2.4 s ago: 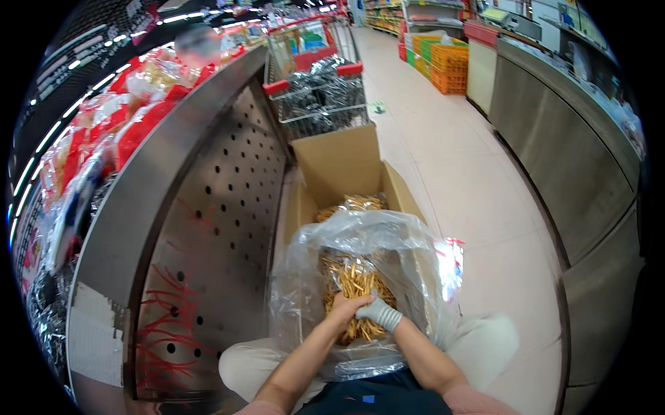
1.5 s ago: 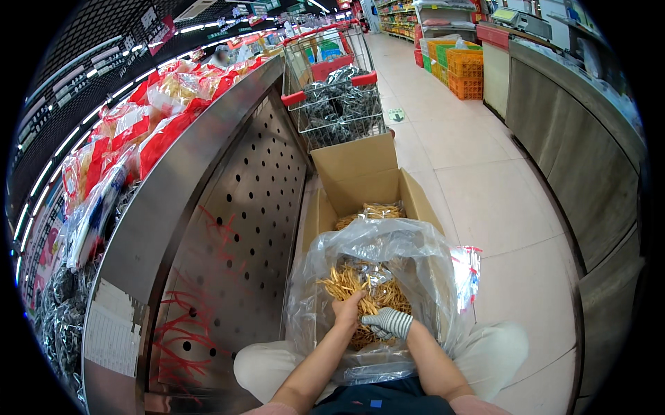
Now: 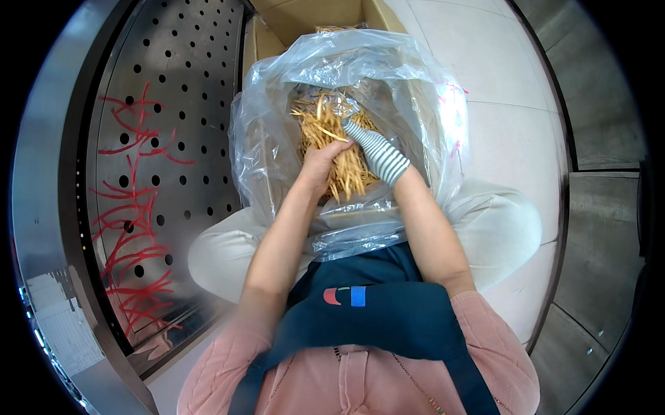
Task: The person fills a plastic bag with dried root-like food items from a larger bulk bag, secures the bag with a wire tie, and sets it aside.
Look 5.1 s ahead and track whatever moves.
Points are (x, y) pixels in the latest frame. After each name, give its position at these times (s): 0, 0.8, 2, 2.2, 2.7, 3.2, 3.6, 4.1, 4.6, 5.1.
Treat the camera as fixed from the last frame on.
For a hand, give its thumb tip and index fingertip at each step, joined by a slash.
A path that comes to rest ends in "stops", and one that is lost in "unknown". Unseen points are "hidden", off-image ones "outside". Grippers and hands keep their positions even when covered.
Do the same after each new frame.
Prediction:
bunch of dried yellow root-like strands: (334, 142) (336, 147) (346, 136) (340, 140) (300, 125) (328, 140) (355, 137) (388, 115) stops
left hand: (346, 141)/(347, 136) (334, 114)/(336, 120) (355, 115)/(346, 109) (363, 130)/(352, 120) (294, 97)/(289, 95) (335, 119)/(333, 115) (367, 116)/(354, 108) (357, 179)/(356, 168) (354, 169)/(357, 168) (353, 165)/(354, 164)
right hand: (346, 121)/(340, 131) (328, 173)/(341, 152) (336, 140)/(338, 128) (329, 151)/(330, 138) (320, 160)/(328, 175) (337, 121)/(327, 131) (343, 143)/(336, 130) (380, 105)/(377, 98) (385, 108)/(382, 103) (384, 108)/(384, 101)

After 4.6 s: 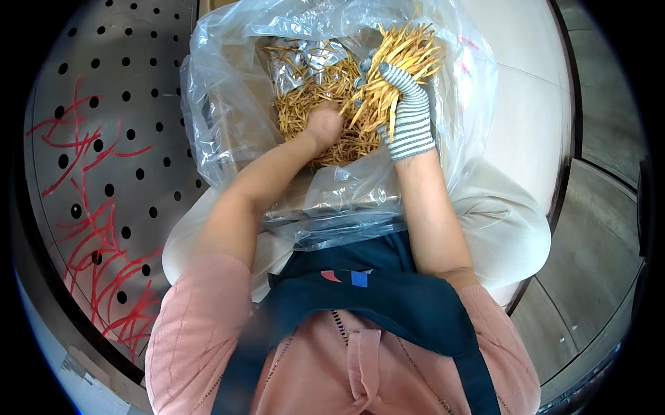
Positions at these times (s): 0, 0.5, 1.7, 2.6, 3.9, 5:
bunch of dried yellow root-like strands: (393, 77) (395, 76) (391, 77) (382, 76) (380, 76) (371, 64)
left hand: (338, 123)/(341, 120) (336, 119)/(337, 117) (334, 114)/(334, 112) (332, 122)/(330, 116) (329, 111)/(321, 113) (533, 162)/(544, 147)
right hand: (385, 67)/(379, 57) (385, 69)/(383, 55) (381, 68)/(376, 57) (374, 66)/(368, 56) (373, 65)/(367, 55) (357, 61)/(350, 54)

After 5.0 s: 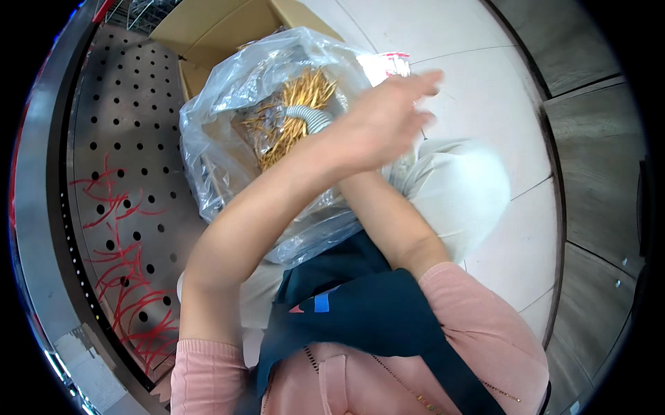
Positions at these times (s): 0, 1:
bunch of dried yellow root-like strands: (299, 109) (307, 120)
left hand: (414, 102)/(422, 85) (293, 174)/(272, 172)
right hand: (285, 110)/(285, 108) (290, 126)/(300, 118)

